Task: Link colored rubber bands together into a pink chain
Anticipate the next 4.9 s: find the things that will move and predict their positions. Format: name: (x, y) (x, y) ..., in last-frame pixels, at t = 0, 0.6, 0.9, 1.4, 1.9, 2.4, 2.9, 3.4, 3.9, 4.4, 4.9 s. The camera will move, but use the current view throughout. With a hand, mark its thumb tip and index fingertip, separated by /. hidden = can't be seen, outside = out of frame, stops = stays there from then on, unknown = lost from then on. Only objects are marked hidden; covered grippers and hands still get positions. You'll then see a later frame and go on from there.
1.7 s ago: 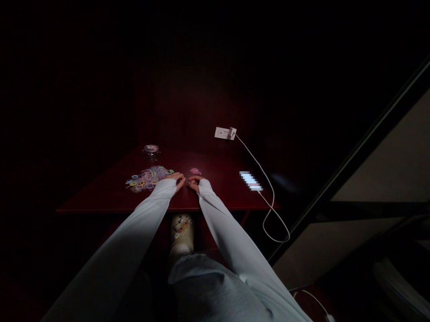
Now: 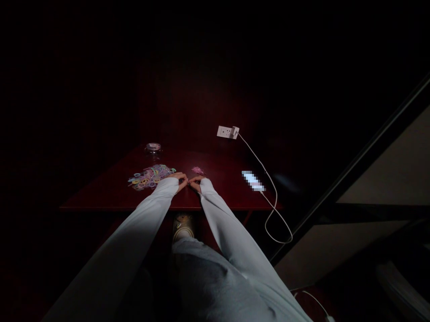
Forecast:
pink rubber band link: (189, 181) (191, 179) (190, 179) (188, 181) (190, 177) (223, 141) (196, 174) hidden hidden hidden hidden
pile of multicolored rubber bands: (150, 176) (150, 176) (150, 176) (150, 176) (150, 176) (150, 176) (150, 176) (150, 176) (160, 170) (152, 174) (155, 171)
left hand: (186, 180)/(186, 182) (188, 182)/(189, 181) (188, 181)/(188, 182) (186, 179)/(185, 181) (186, 177)/(185, 181) (188, 180)/(184, 185) (186, 182)/(185, 185) (144, 178)/(148, 172) (148, 179)/(157, 173) (152, 176)/(159, 169) unknown
right hand: (187, 182)/(186, 182) (189, 182)/(188, 183) (189, 182)/(188, 183) (186, 182)/(187, 183) (189, 179)/(186, 180) (222, 145)/(222, 140) (194, 175)/(193, 176) (149, 174)/(146, 174) (161, 187)/(153, 182) (167, 179)/(158, 171) (176, 170)/(170, 167)

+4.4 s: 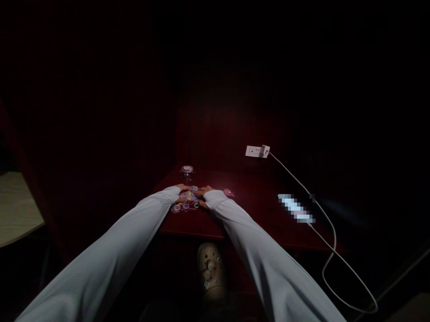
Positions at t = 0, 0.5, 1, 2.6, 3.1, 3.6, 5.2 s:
pile of multicolored rubber bands: (187, 199) (190, 196) (186, 198) (200, 198) hidden hidden (194, 200)
right hand: (198, 202)/(191, 194) (207, 193)/(201, 190) (197, 201)/(194, 199) (211, 195)/(207, 188) (209, 195)/(203, 191) (208, 195)/(201, 194) (207, 198)/(201, 199)

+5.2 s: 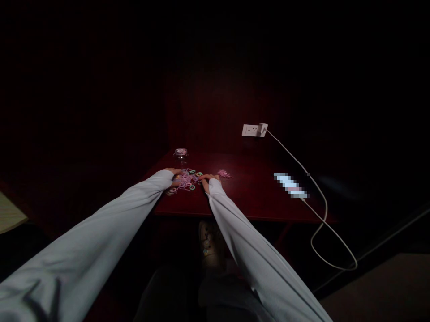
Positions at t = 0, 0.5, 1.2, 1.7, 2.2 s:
left hand: (179, 183)/(182, 174) (181, 167)/(178, 166) (179, 169)/(173, 165) (177, 171)/(177, 167) (175, 170)/(177, 168)

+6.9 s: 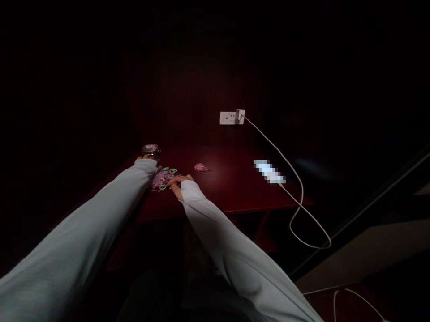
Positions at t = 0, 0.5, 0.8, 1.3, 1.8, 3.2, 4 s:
pink rubber band link: hidden hidden (196, 168) (202, 171) (205, 172) stops
right hand: (171, 184)/(165, 186) (175, 179)/(168, 182) (195, 161)/(187, 171) (199, 161)/(202, 179) (201, 167)/(206, 183) (201, 167)/(208, 186) (200, 167)/(208, 186)

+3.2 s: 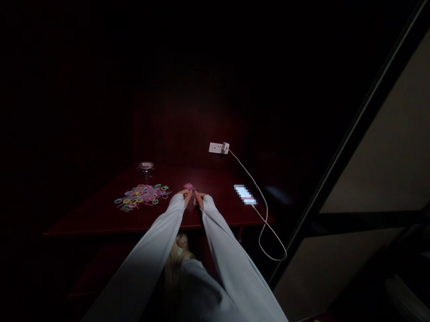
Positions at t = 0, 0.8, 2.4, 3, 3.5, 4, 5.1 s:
right hand: (191, 186)/(195, 203) (191, 186)/(195, 203) (197, 192)/(194, 203) (194, 191)/(193, 203) (197, 192)/(194, 202) (202, 191)/(201, 198) (194, 182)/(194, 185)

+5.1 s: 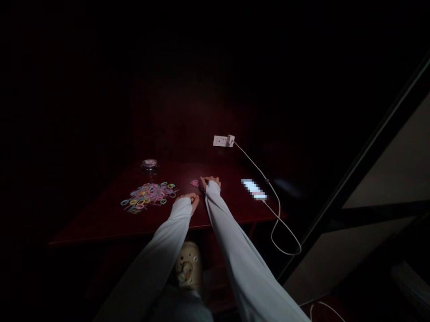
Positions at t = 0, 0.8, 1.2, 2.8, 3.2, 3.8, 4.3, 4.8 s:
pile of multicolored rubber bands: (149, 195) (149, 195) (149, 195) (156, 195) (152, 195) (151, 196) (158, 195) (158, 194)
right hand: (200, 178)/(200, 181) (185, 188)/(185, 187) (161, 195)/(161, 190) unknown

